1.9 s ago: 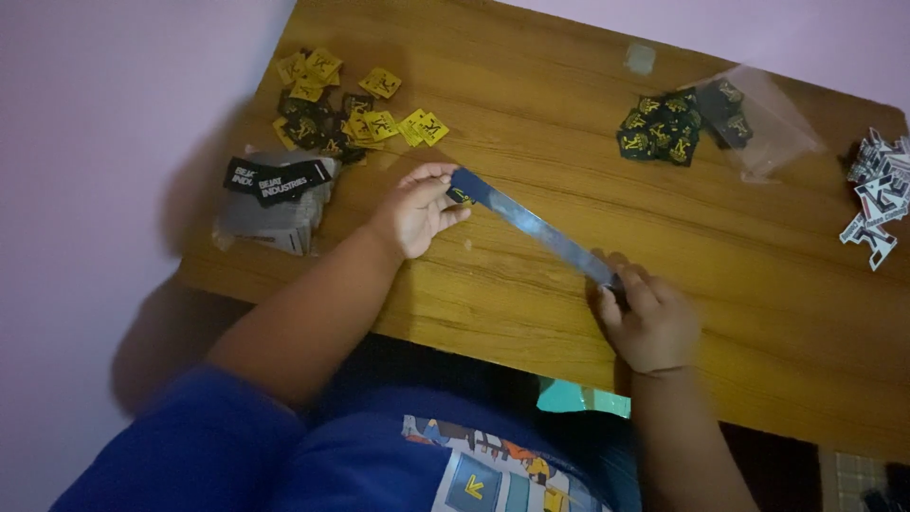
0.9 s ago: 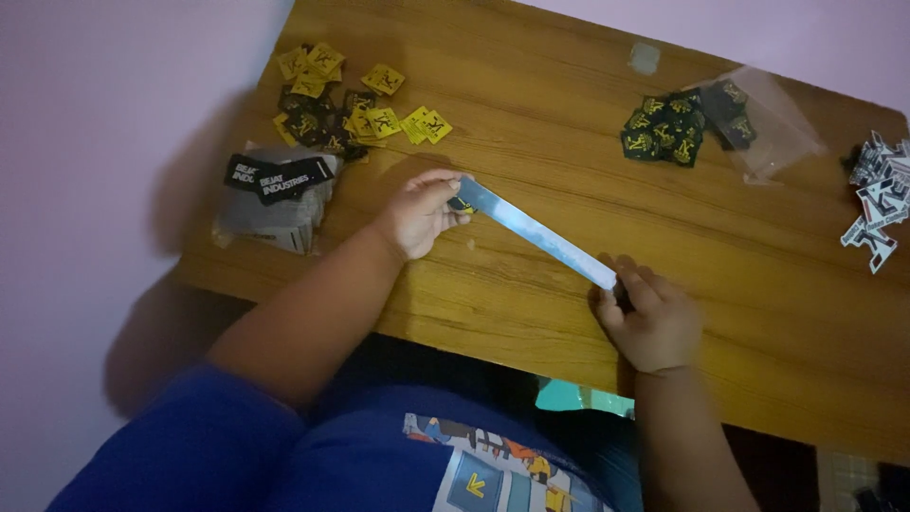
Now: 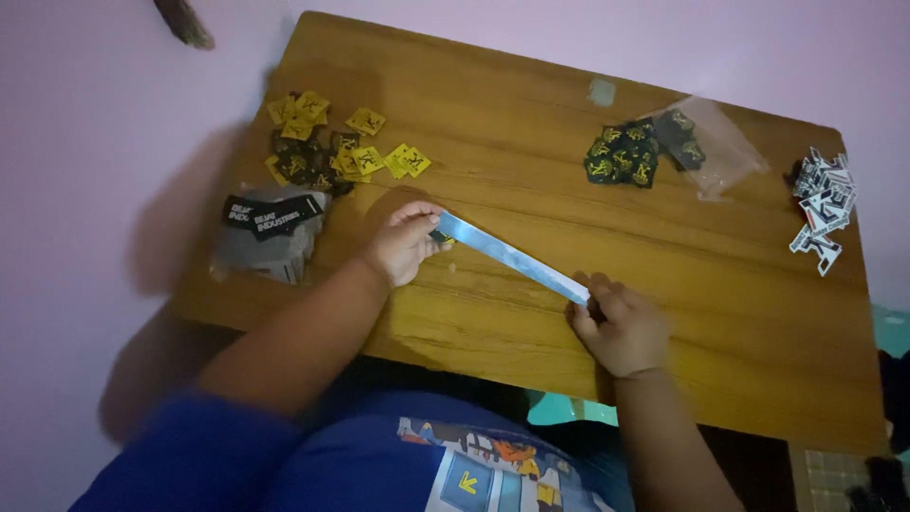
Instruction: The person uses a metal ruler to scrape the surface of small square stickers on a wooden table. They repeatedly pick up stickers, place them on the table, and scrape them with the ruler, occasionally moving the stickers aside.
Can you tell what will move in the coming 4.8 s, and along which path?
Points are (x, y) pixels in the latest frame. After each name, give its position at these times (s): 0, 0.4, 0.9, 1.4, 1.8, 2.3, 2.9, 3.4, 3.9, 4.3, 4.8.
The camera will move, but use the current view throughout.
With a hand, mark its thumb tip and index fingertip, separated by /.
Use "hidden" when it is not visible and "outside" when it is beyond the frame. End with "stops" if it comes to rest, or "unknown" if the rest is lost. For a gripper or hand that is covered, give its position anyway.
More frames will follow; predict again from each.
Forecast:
black and yellow square sticker: (442, 238) (437, 236) (434, 230) (430, 222) (439, 229) (438, 226) (445, 222) (447, 232) (451, 241) (452, 236) (451, 233)
left hand: (438, 219)/(439, 212) (437, 222)/(442, 212) (429, 215)/(427, 208) (424, 209)/(421, 202) (437, 217)/(437, 207) (438, 220)/(432, 203) (434, 210)/(437, 208) (444, 227)/(446, 223) (454, 227)/(457, 227) (451, 242)/(450, 231) (448, 225)/(446, 218)

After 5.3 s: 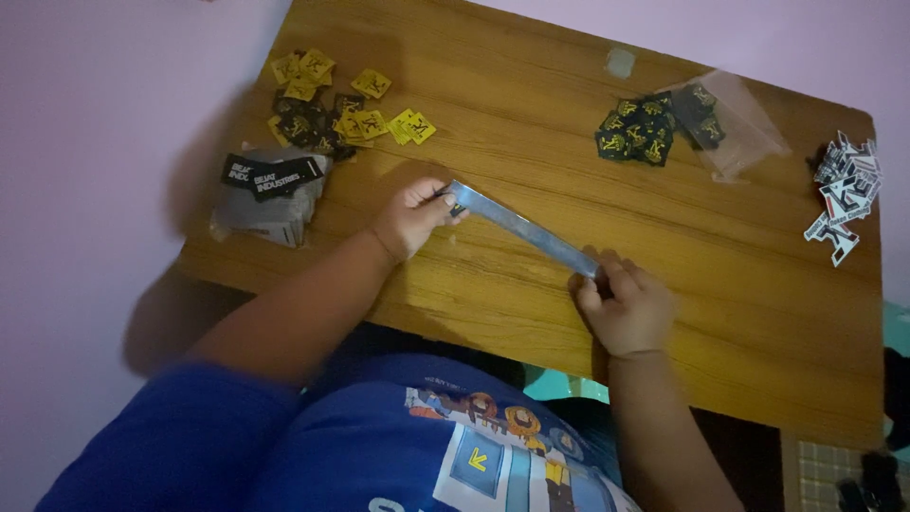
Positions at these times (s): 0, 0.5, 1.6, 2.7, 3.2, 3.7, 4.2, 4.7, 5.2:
black and yellow square sticker: (454, 203) (449, 199) (450, 201) (448, 195) (444, 192) (485, 242) (576, 140) hidden hidden
left hand: (453, 200)/(454, 199) (469, 213)/(460, 197) (448, 193)/(454, 195) (458, 205)/(459, 204) (447, 195)/(451, 189) (482, 243)/(486, 239) (479, 233)/(474, 250) (477, 225)/(472, 243) (497, 253)/(494, 245)
right hand: (584, 276)/(595, 258) (581, 280)/(591, 254) (578, 279)/(593, 255) (581, 275)/(590, 252) (581, 272)/(591, 249) (502, 275)/(511, 237) (588, 153)/(583, 164) (545, 243)/(544, 213) (643, 219)/(652, 212)

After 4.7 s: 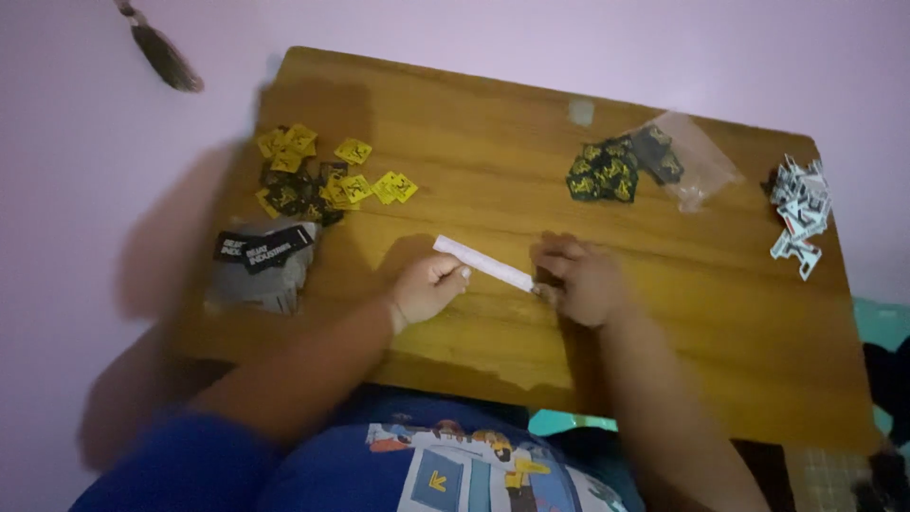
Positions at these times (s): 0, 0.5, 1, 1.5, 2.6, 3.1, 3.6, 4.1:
black and yellow square sticker: hidden hidden hidden (599, 116) (480, 128) stops
left hand: (468, 273)/(465, 290) (490, 299)/(486, 291) (491, 288)/(484, 261) (487, 288)/(483, 262) (491, 290)/(484, 262) (482, 288)/(484, 252) (413, 227)/(390, 199) (402, 223)/(387, 224)
right hand: (534, 284)/(530, 256) (623, 251)/(631, 243) (627, 167)/(628, 178) (613, 121)/(612, 120) (468, 189)/(486, 145) (497, 315)/(516, 278) (495, 332)/(507, 289) (480, 334)/(480, 321)

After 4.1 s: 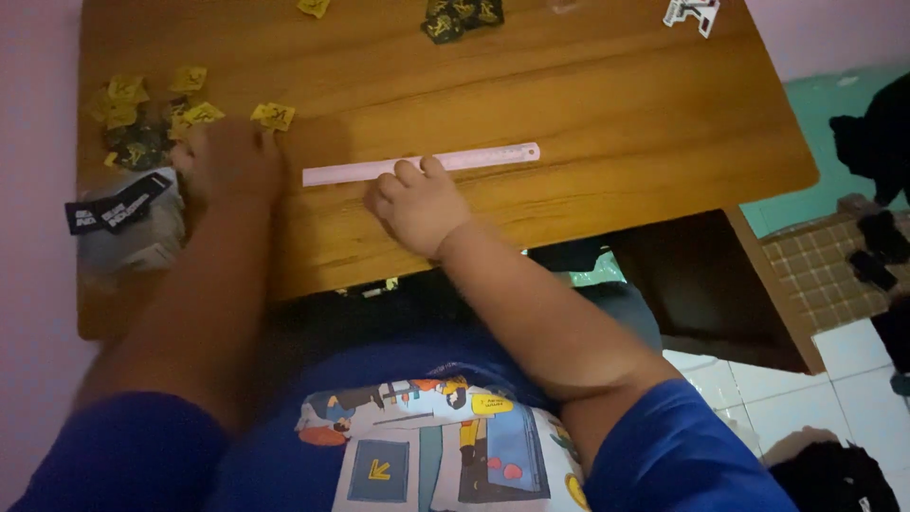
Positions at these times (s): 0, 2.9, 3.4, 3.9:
yellow square sticker: (279, 117) (368, 154) (370, 144) (354, 141)
left hand: (265, 134)/(255, 143) (333, 124)/(329, 133) (333, 128)/(334, 133) (310, 128)/(335, 129)

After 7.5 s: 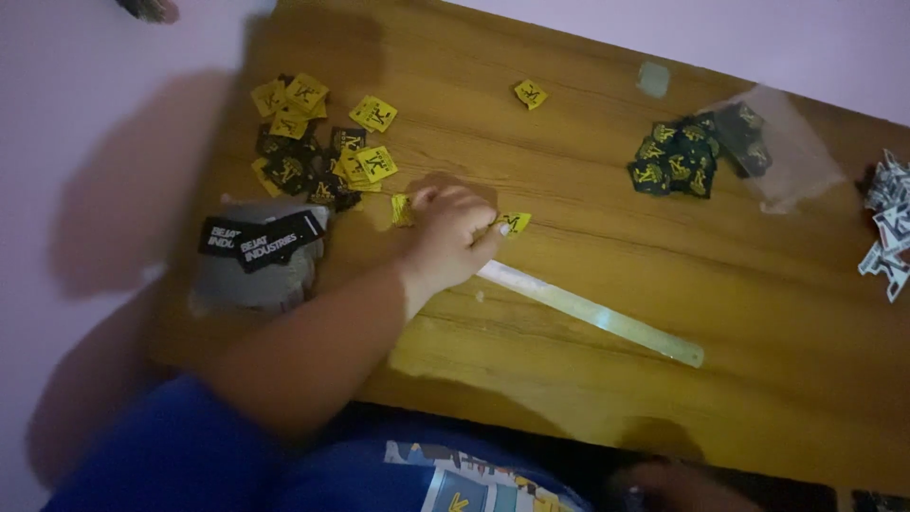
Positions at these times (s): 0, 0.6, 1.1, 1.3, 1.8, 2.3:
metal ruler: (589, 311) (589, 311) (568, 309) (595, 287) (594, 237) (588, 236)
yellow square sticker: (513, 223) (508, 223) (509, 228) (502, 219) (503, 232) (508, 258)
left hand: (497, 226)/(469, 241) (494, 226)/(467, 238) (500, 229)/(484, 240) (493, 224)/(489, 224) (496, 230)/(489, 235) (503, 249)/(487, 264)
right hand: outside/(618, 482) (603, 326)/(602, 334) (629, 368)/(613, 341) (687, 333)/(688, 309) (650, 290)/(661, 281) (643, 294)/(652, 280)

